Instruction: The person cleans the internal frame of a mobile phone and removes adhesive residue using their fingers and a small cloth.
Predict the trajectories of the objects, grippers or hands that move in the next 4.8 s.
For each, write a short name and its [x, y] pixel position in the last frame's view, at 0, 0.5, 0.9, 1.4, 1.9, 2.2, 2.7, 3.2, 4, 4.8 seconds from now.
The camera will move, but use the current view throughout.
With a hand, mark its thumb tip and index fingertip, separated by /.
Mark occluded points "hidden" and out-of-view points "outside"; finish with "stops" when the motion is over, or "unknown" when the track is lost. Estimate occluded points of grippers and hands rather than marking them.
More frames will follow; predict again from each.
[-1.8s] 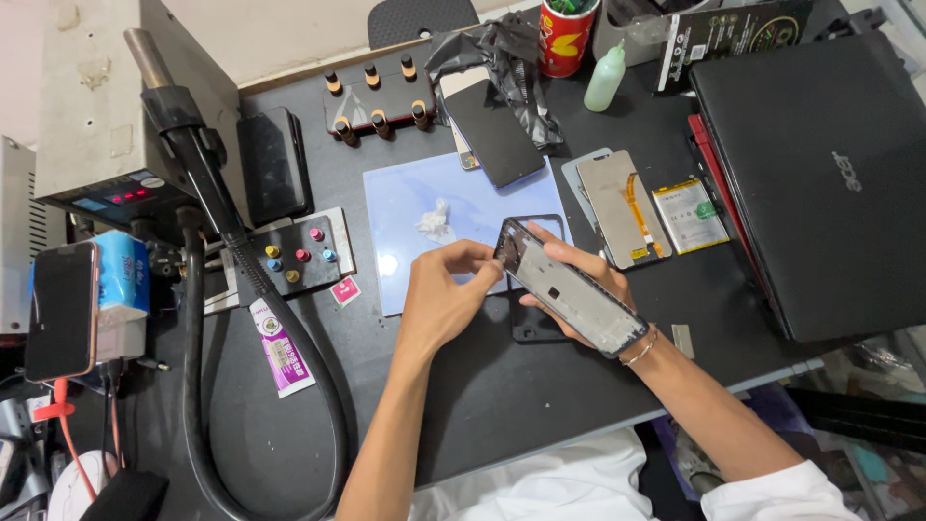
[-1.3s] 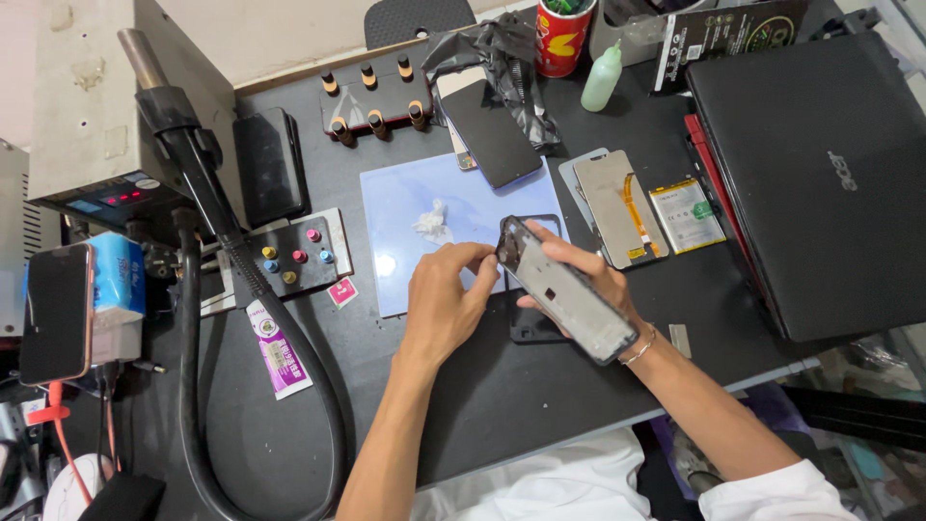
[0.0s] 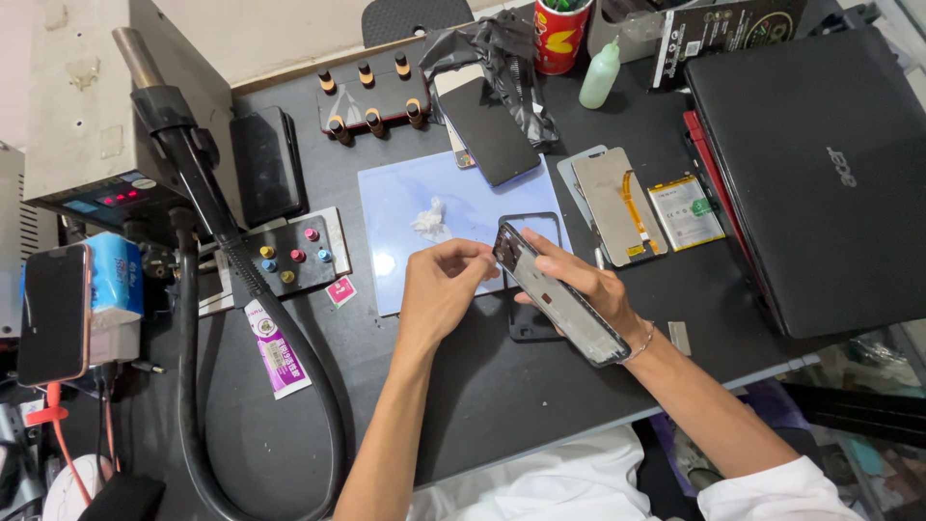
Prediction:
phone internal frame with silver plate and black rim: [560, 294] [558, 296] [560, 292] [571, 280] [573, 282] [577, 279] [576, 280] [583, 277] [575, 276] [559, 291]
right hand: [535, 297]/[544, 260] [528, 297]/[541, 263] [526, 293]/[547, 258] [539, 304]/[560, 245] [515, 297]/[562, 230] [517, 295]/[563, 228] [517, 297]/[562, 230] [519, 301]/[563, 223] [519, 297]/[561, 227] [519, 300]/[544, 253]

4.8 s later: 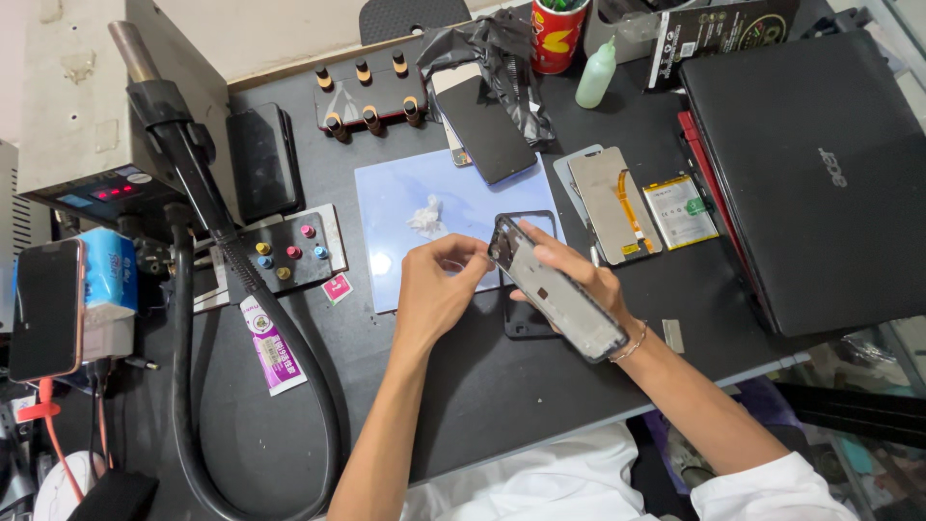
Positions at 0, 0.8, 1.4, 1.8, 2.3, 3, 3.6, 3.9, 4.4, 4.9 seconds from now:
phone internal frame with silver plate and black rim: [557, 288] [545, 304] [553, 298] [550, 303] [565, 287] [557, 295] stops
left hand: [485, 252]/[488, 253] [489, 258]/[483, 260] [478, 262]/[487, 264] [485, 258]/[487, 268] [483, 266]/[489, 263] [486, 258]/[489, 262] [478, 271]/[488, 263] [478, 263]/[485, 266] [479, 267]/[488, 264] [484, 271]/[489, 261]
right hand: [516, 297]/[541, 250] [518, 302]/[526, 271] [516, 301]/[534, 263] [513, 307]/[530, 269] [515, 299]/[549, 247] [517, 299]/[540, 261] [514, 302]/[548, 262] [519, 308]/[537, 272] stops

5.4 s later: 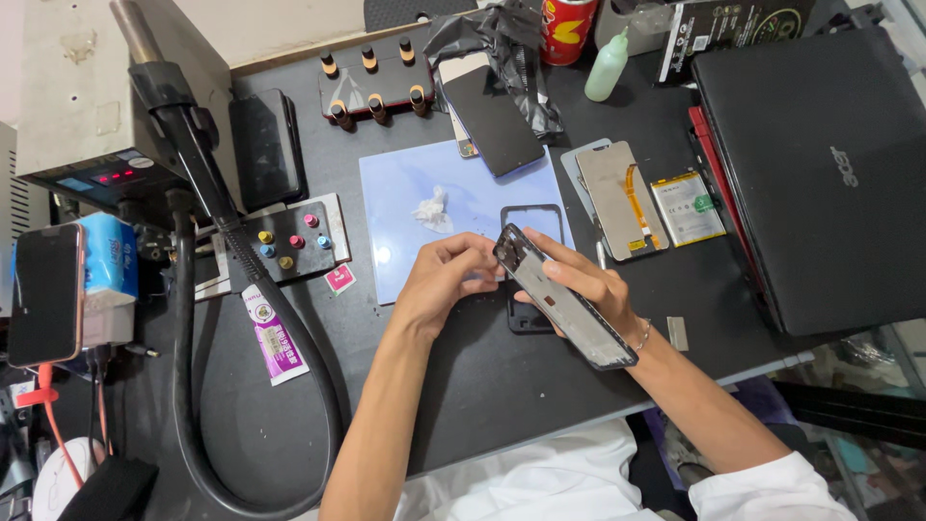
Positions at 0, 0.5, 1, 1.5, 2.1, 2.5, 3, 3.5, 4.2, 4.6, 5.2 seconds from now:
right hand: [530, 298]/[551, 267] [534, 301]/[551, 267] [535, 299]/[543, 274] [532, 298]/[546, 270] [535, 300]/[551, 266] [533, 302]/[546, 270] [531, 299]/[553, 270] [531, 301]/[551, 270] [531, 301]/[549, 273] [533, 294]/[556, 270] [527, 300]/[540, 283]

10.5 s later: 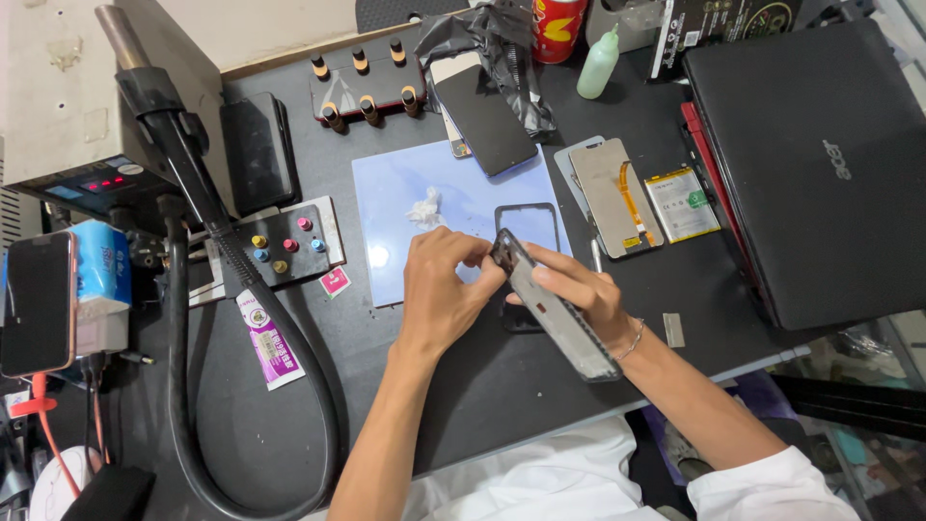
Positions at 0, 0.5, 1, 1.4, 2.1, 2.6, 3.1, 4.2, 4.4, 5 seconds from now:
phone internal frame with silver plate and black rim: [556, 305] [565, 298] [556, 308] [559, 301] [577, 260] [574, 261] [577, 257] [570, 262] [575, 257] [566, 264]
right hand: [514, 299]/[542, 273] [539, 301]/[548, 272] [524, 295]/[542, 273] [519, 297]/[542, 267] [527, 297]/[538, 231] [526, 298]/[536, 230] [529, 296]/[543, 223] [526, 299]/[534, 230] [527, 296]/[537, 226] [522, 303]/[529, 235]

